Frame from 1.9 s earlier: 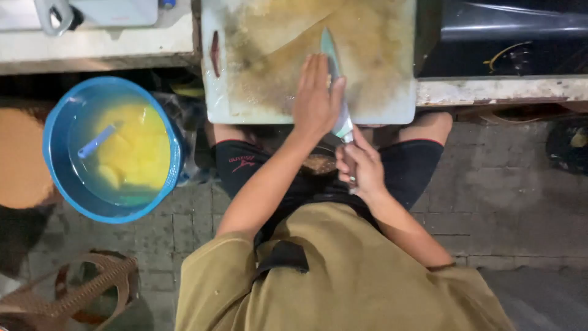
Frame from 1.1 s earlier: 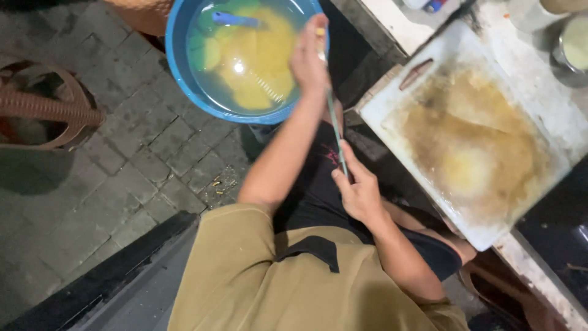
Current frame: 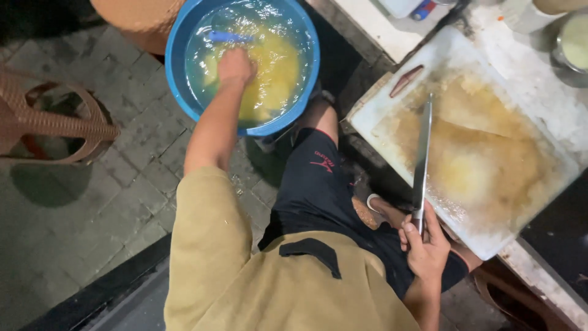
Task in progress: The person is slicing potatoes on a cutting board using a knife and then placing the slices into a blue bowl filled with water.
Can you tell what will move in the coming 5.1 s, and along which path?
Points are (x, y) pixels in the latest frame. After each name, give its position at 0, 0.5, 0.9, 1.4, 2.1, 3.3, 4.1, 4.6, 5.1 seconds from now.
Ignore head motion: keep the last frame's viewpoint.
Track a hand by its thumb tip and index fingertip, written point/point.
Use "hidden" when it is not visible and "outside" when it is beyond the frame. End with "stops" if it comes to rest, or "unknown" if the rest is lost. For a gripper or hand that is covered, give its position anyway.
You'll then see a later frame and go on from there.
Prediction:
kitchen knife with brown handle: (422, 170) (428, 184) (433, 190) (452, 197) (488, 223) (497, 180) (479, 170) (471, 200) (479, 173)
peeled yellow potato piece: hidden hidden hidden hidden (465, 187) (465, 183) (470, 182) (470, 178) (473, 175)
left hand: (251, 61)/(244, 61) (248, 66)/(237, 58) (240, 60)/(238, 37) (260, 40)/(269, 33) (453, 188)/(462, 186) (454, 189)/(458, 185) (463, 187)/(464, 182) (459, 184)/(460, 184) (458, 182)/(460, 183)
right hand: (407, 224)/(426, 199) (412, 232)/(432, 209) (414, 235)/(433, 215) (430, 240)/(451, 223) (465, 261)/(486, 241) (478, 221)/(492, 194) (459, 213)/(477, 190) (455, 246)/(470, 221) (462, 215)/(477, 191)

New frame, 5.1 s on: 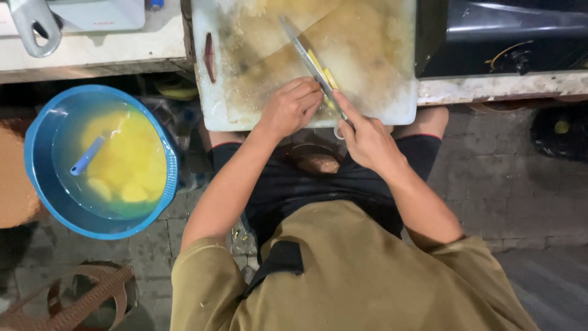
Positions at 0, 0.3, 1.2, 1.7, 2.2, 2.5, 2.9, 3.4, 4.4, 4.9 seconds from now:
kitchen knife with brown handle: (321, 79) (327, 94) (371, 109) (368, 107) (358, 107) (360, 101) (344, 72) (331, 62) (316, 70) (312, 74)
peeled yellow potato piece: (325, 81) (327, 83) (331, 90) (328, 89) (323, 91) (322, 92) (329, 90) (329, 91) (326, 92) (321, 95)
left hand: (321, 97)/(325, 96) (322, 98)/(324, 95) (321, 97)/(324, 66) (325, 102)/(318, 81) (319, 105)/(312, 85) (321, 105)/(316, 94) (325, 106)/(321, 96) (324, 103)/(322, 97) (320, 102)/(323, 95) (311, 108)/(310, 99)
right hand: (344, 122)/(336, 93) (353, 140)/(344, 110) (382, 155)/(388, 125) (377, 152)/(379, 122) (372, 152)/(368, 120) (378, 145)/(373, 111) (367, 116)/(356, 81) (353, 111)/(345, 76) (331, 123)/(331, 84) (326, 125)/(324, 84)

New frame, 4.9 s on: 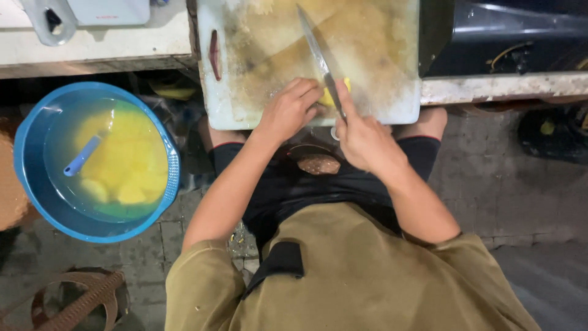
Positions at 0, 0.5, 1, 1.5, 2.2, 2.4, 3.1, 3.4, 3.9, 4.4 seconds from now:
kitchen knife with brown handle: (325, 72) (317, 71) (311, 69) (334, 86) (410, 144) (395, 123) (328, 110) (287, 117) (203, 172) (302, 102)
left hand: (319, 106)/(319, 97) (316, 97)/(321, 98) (315, 97)/(316, 98) (315, 93)/(311, 97) (342, 86)/(348, 81) (329, 76)/(329, 60) (341, 65)/(330, 47) (275, 76)/(259, 61) (99, 134)/(115, 144) (151, 169)/(153, 161)
right hand: (340, 123)/(337, 82) (331, 120)/(327, 77) (323, 126)/(324, 86) (346, 122)/(358, 81) (441, 183)/(449, 149) (414, 165)/(415, 141) (337, 138)/(342, 117) (295, 162)/(298, 127) (251, 203)/(233, 178) (332, 156)/(328, 124)

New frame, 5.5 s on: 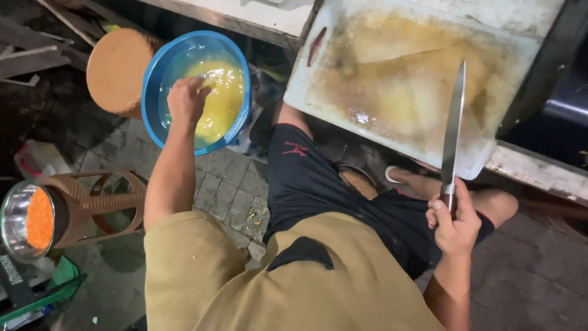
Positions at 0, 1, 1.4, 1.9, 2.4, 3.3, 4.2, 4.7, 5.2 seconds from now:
kitchen knife with brown handle: (452, 147) (431, 140) (437, 123) (417, 133) (413, 129) (399, 89) (394, 93) stops
peeled yellow potato piece: hidden (181, 61) (390, 85) (389, 108) (387, 110) (386, 116) (387, 113) stops
left hand: (211, 90)/(204, 82) (172, 65)/(167, 63) (383, 102)/(386, 102) (378, 125)/(391, 109) (390, 122)/(397, 102) (385, 130)/(392, 107) (382, 127)/(390, 109) (377, 125)/(386, 107) (378, 126)/(384, 108)
right hand: (438, 199)/(456, 177) (420, 195)/(437, 172) (424, 176)/(436, 155) (415, 180)/(425, 153) (411, 170)/(417, 140) (404, 133)/(406, 104) (394, 144)/(402, 116) (398, 143)/(404, 114) (395, 136)/(402, 106)

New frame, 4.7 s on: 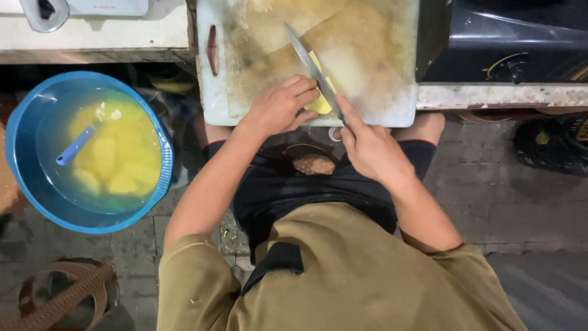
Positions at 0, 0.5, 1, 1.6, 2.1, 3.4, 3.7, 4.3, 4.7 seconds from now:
kitchen knife with brown handle: (322, 85) (321, 83) (312, 78) (390, 109) (382, 119) (340, 77) (329, 63) (327, 59) (325, 65)
peeled yellow potato piece: (321, 97) (322, 96) (326, 82) (326, 82) (331, 90) (326, 97) (328, 88) stops
yellow potato wedge: hidden hidden (281, 95) (237, 82) stops
left hand: (317, 115)/(318, 95) (318, 116)/(317, 96) (286, 104)/(278, 89) (308, 60)/(328, 47) (335, 89)/(340, 80) (321, 110)/(321, 99) (326, 101)/(321, 92) stops
right hand: (348, 131)/(341, 98) (345, 128)/(337, 93) (336, 127)/(328, 94) (402, 148)/(405, 119) (386, 163)/(392, 139) (357, 121)/(355, 98) (348, 104)/(349, 79) (345, 105)/(345, 81) (343, 119)/(342, 93)

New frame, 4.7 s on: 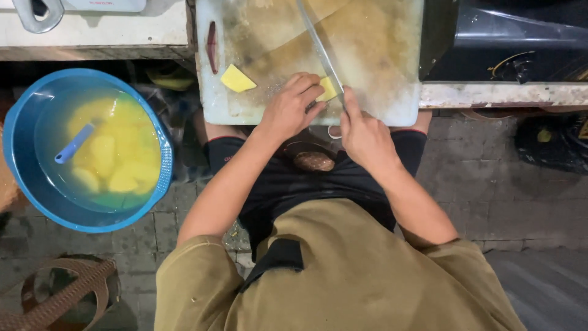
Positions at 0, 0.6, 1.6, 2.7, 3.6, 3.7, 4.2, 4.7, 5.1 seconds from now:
kitchen knife with brown handle: (326, 63) (323, 67) (323, 78) (317, 78) (352, 111) (373, 125) (369, 124) (324, 115) (200, 166)
peeled yellow potato piece: (326, 89) (328, 90) (330, 87) (332, 85) (330, 73) (332, 75) (339, 82) hidden hidden
left hand: (323, 102)/(321, 94) (326, 102)/(323, 93) (320, 106)/(319, 94) (318, 103)/(319, 96) (352, 102)/(360, 100) (338, 85)/(345, 83) (331, 68)/(323, 47) (336, 51)/(328, 30) (113, 110)/(104, 98)
right hand: (344, 118)/(343, 92) (340, 119)/(340, 94) (341, 128)/(342, 99) (332, 128)/(335, 104) (375, 154)/(395, 134) (395, 170)/(417, 151) (380, 156)/(382, 136) (325, 139)/(333, 114) (238, 197)/(219, 172)

